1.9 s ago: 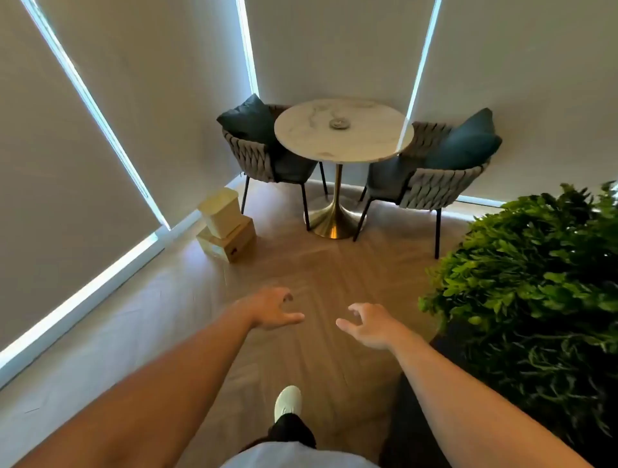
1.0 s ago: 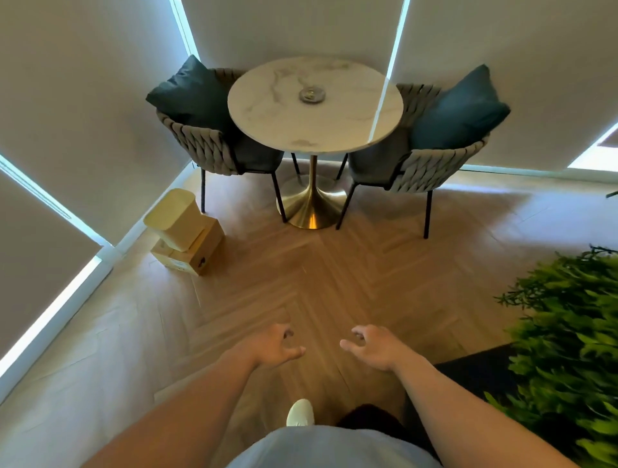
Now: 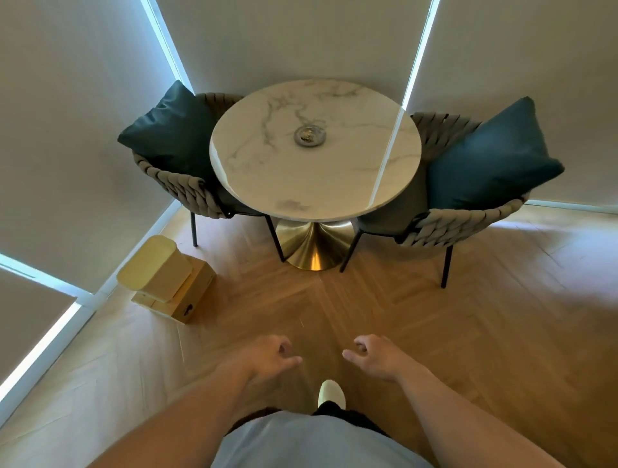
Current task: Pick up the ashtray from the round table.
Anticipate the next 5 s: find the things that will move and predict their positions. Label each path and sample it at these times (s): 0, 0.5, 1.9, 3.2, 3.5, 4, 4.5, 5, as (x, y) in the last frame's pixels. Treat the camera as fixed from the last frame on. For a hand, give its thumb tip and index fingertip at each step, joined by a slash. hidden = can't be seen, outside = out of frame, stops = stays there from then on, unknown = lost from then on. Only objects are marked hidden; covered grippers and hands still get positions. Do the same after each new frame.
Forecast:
round metal ashtray: (310, 136) (310, 136) (310, 136) (309, 134) (310, 135) (310, 137) (307, 148) (304, 165)
left hand: (302, 358)/(293, 349) (300, 280)/(293, 277) (309, 163)/(301, 168) (303, 144)/(298, 129) (303, 146)/(299, 130) (303, 147)/(300, 132) (300, 158)/(297, 143) (297, 174)/(293, 159)
right hand: (342, 351)/(355, 340) (335, 281)/(346, 278) (323, 161)/(331, 167) (317, 142)/(320, 128) (316, 143)/(319, 128) (315, 144)/(320, 129) (315, 157)/(318, 140) (310, 174)/(315, 157)

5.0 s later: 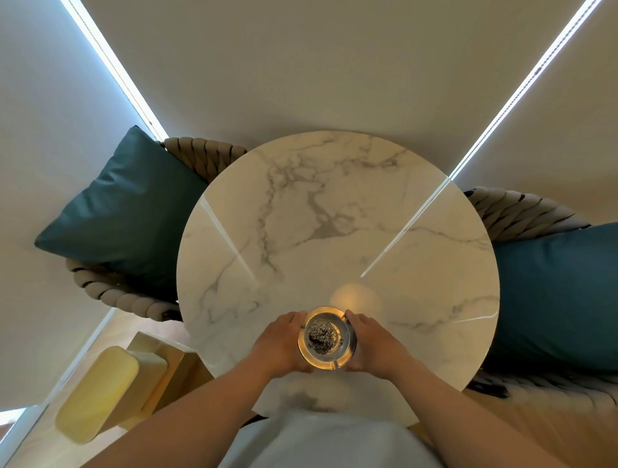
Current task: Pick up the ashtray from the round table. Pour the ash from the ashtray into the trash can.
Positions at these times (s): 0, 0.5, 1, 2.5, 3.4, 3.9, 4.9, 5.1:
round metal ashtray: (326, 338) (318, 350) (306, 353) outside (58, 404) (75, 400) (86, 387) (82, 388)
left hand: (316, 368)/(308, 320) (306, 381)/(302, 330) (303, 387)/(287, 333) outside (82, 419)/(53, 403) (94, 415)/(70, 397) (103, 425)/(50, 410) (105, 424)/(50, 410)
right hand: (337, 371)/(342, 314) (329, 383)/(339, 320) (324, 382)/(322, 315) outside (99, 402)/(78, 373) (90, 376)/(96, 376) (107, 366)/(109, 365) (107, 369)/(104, 367)

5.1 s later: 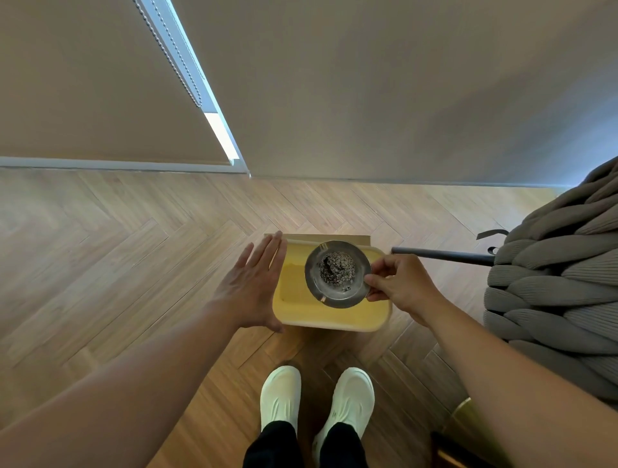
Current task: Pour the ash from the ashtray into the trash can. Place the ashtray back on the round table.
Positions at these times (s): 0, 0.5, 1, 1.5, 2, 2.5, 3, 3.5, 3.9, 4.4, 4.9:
round metal ashtray: (338, 274) (328, 281) (329, 279) (330, 279) (332, 276) (337, 275) (328, 278) (324, 281) (322, 284) (322, 293) (321, 315)
left hand: (292, 329)/(284, 237) (292, 330)/(283, 237) (293, 330)/(283, 238) (293, 330)/(282, 237) (299, 330)/(284, 236) (313, 304)/(306, 244) (318, 317)/(308, 247) (316, 317)/(308, 247) (319, 321)/(303, 252) (315, 339)/(305, 257) (304, 388)/(296, 266)
right hand: (365, 281)/(368, 276) (362, 297)/(357, 290) (362, 298)/(359, 286) (361, 298)/(358, 287) (363, 294)/(362, 286) (361, 288)/(360, 284) (356, 291)/(355, 284) (337, 317)/(340, 253) (334, 317)/(339, 255) (335, 332)/(348, 255) (338, 375)/(357, 268)

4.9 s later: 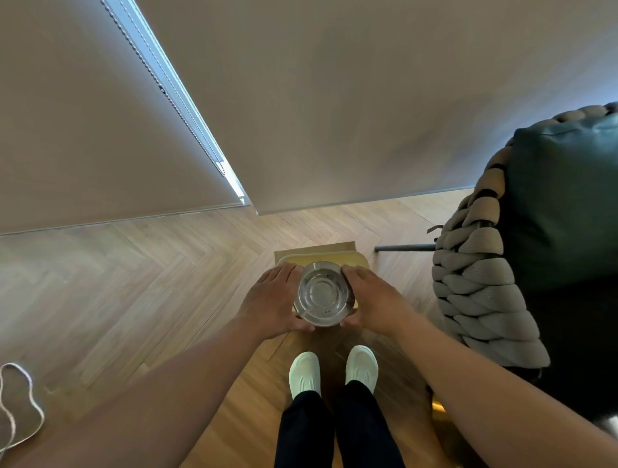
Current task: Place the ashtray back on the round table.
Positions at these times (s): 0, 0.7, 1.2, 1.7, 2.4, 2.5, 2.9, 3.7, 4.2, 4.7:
round metal ashtray: (323, 293) (335, 347) (357, 440) outside outside outside outside outside outside outside
left hand: (320, 330)/(306, 269) (327, 412)/(308, 303) outside/(328, 387) outside outside outside outside outside outside outside
right hand: (337, 323)/(339, 265) (357, 403)/(362, 305) outside/(387, 392) outside outside outside outside outside outside outside

